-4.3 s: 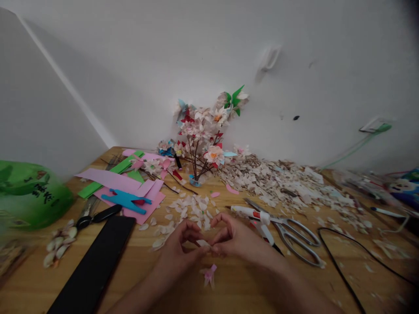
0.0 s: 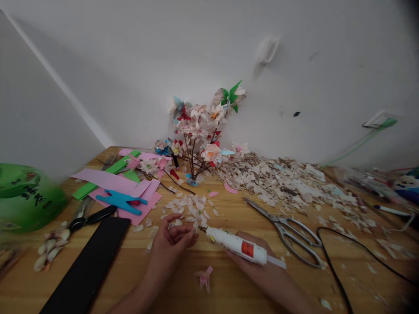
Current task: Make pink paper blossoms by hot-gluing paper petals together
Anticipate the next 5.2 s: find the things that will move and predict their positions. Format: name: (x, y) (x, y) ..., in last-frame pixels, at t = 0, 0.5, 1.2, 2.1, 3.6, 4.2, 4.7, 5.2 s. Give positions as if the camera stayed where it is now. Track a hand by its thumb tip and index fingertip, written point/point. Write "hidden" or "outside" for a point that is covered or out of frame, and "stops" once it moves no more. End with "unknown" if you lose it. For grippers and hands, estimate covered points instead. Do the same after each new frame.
white hot glue gun: (240, 246) (240, 239) (257, 213) stops
small pink paper blossom: (204, 277) (204, 277) (204, 277) (214, 251) (217, 252) (221, 242) (222, 242) (227, 244)
pale paper petal: (196, 227) (197, 228) (194, 227) (194, 228) (210, 254) (210, 243) (212, 238) (218, 247)
left hand: (196, 230)/(180, 217) (198, 230)/(181, 217) (192, 228)/(177, 215) (196, 230)/(181, 215) (208, 254)/(201, 240) (199, 240)/(196, 228) (207, 279)/(194, 224) (207, 283)/(198, 223)
right hand: (230, 249)/(240, 260) (230, 242)/(230, 245) (248, 217)/(251, 210) (220, 256)/(218, 230) (213, 261)/(221, 234) (217, 250)/(227, 232) (219, 248)/(230, 231) (222, 246)/(231, 227)

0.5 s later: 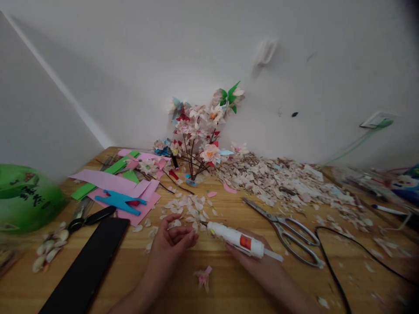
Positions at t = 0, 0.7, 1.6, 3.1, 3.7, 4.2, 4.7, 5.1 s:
white hot glue gun: (238, 239) (256, 213) stops
small pink paper blossom: (203, 277) (203, 277) (213, 251) (216, 252) (220, 242) (221, 242) (226, 244) (223, 239)
pale paper petal: (196, 228) (193, 227) (193, 228) (209, 254) (209, 243) (211, 238) (217, 247) (214, 240)
left hand: (197, 230)/(180, 217) (191, 228)/(176, 215) (195, 230)/(180, 215) (207, 254)/(200, 240) (198, 240)/(195, 228) (206, 279)/(193, 225) (205, 283)/(197, 223) (210, 279)/(188, 219)
right hand: (229, 242)/(229, 245) (247, 217)/(250, 210) (219, 256)/(217, 230) (211, 261)/(220, 234) (216, 250)/(226, 232) (218, 248)/(228, 231) (221, 246)/(230, 227) (217, 244)/(231, 228)

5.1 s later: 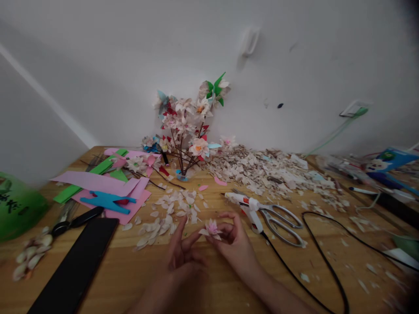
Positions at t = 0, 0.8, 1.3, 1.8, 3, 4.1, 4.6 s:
small pink paper blossom: (212, 229) (213, 228) (214, 228) (214, 228) (196, 237) (196, 250) (183, 243)
left hand: (200, 269)/(178, 214) (218, 286)/(181, 221) (220, 294)/(185, 223) (215, 282)/(184, 217) (150, 203)/(148, 216) (203, 258)/(194, 220) (191, 242)/(183, 214)
right hand: (206, 235)/(220, 218) (214, 233)/(226, 221) (212, 232)/(225, 220) (220, 232)/(227, 221) (211, 255)/(204, 233) (209, 255)/(205, 227) (220, 231)/(221, 219)

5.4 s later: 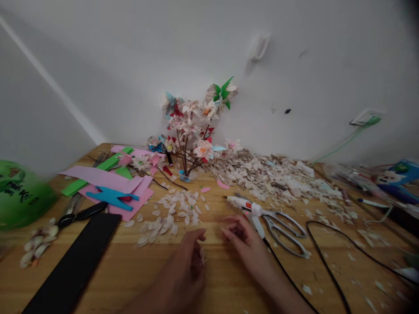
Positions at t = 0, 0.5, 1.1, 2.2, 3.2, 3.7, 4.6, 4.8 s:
left hand: (202, 266)/(206, 236) (194, 238)/(198, 224) (193, 251)/(212, 236) (206, 239)/(201, 219) (206, 241)/(198, 217) (205, 240)/(197, 217) (212, 243)/(212, 241) (211, 240)/(209, 252)
right hand: (225, 228)/(224, 222) (217, 232)/(215, 226) (211, 236)/(212, 230) (215, 239)/(206, 238) (211, 245)/(205, 249) (211, 243)/(204, 247) (208, 243)/(212, 250) (206, 244)/(207, 251)

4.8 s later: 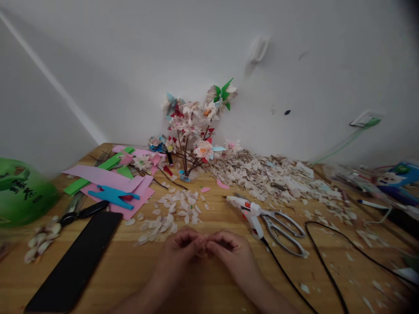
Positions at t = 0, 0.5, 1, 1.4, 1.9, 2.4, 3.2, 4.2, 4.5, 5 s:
pale paper petal: hidden hidden hidden hidden hidden hidden hidden (190, 201) (183, 218) (171, 211)
left hand: (210, 238)/(208, 250) (186, 215)/(182, 227) unknown
right hand: (205, 242)/(206, 249) (207, 233)/(208, 243) (216, 238)/(217, 244) (214, 248)/(213, 251) (216, 253)/(218, 254) (216, 218)/(219, 232) (196, 203)/(191, 196) (193, 204)/(196, 191) (187, 219)/(193, 201) (226, 220)/(225, 214)

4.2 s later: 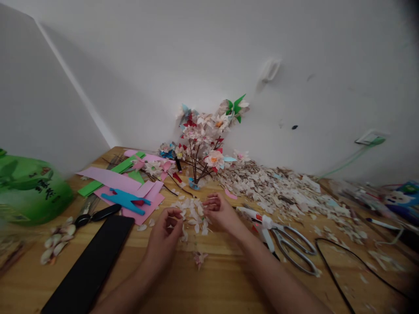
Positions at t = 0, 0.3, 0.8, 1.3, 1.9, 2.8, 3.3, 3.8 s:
pale paper petal: (201, 209) (198, 226) (185, 218) (182, 215) (216, 236) (216, 248) (219, 232) (237, 248)
large silver scissors: (279, 231) (279, 231) (279, 231) (279, 231) (279, 231) (278, 233) (317, 217) (257, 224)
left hand: (186, 219)/(181, 214) (196, 224)/(192, 218) (186, 215)/(181, 212) (184, 213)/(180, 209) (218, 226)/(211, 230) (216, 245)/(216, 237) (218, 234)/(207, 205) (237, 248)/(223, 197)
right hand: (204, 213)/(208, 199) (203, 228)/(207, 210) (239, 231)/(238, 225) (304, 249)/(306, 242) (298, 253)/(294, 252) (292, 247)/(288, 233) (303, 222)/(304, 225) (236, 243)/(239, 238)

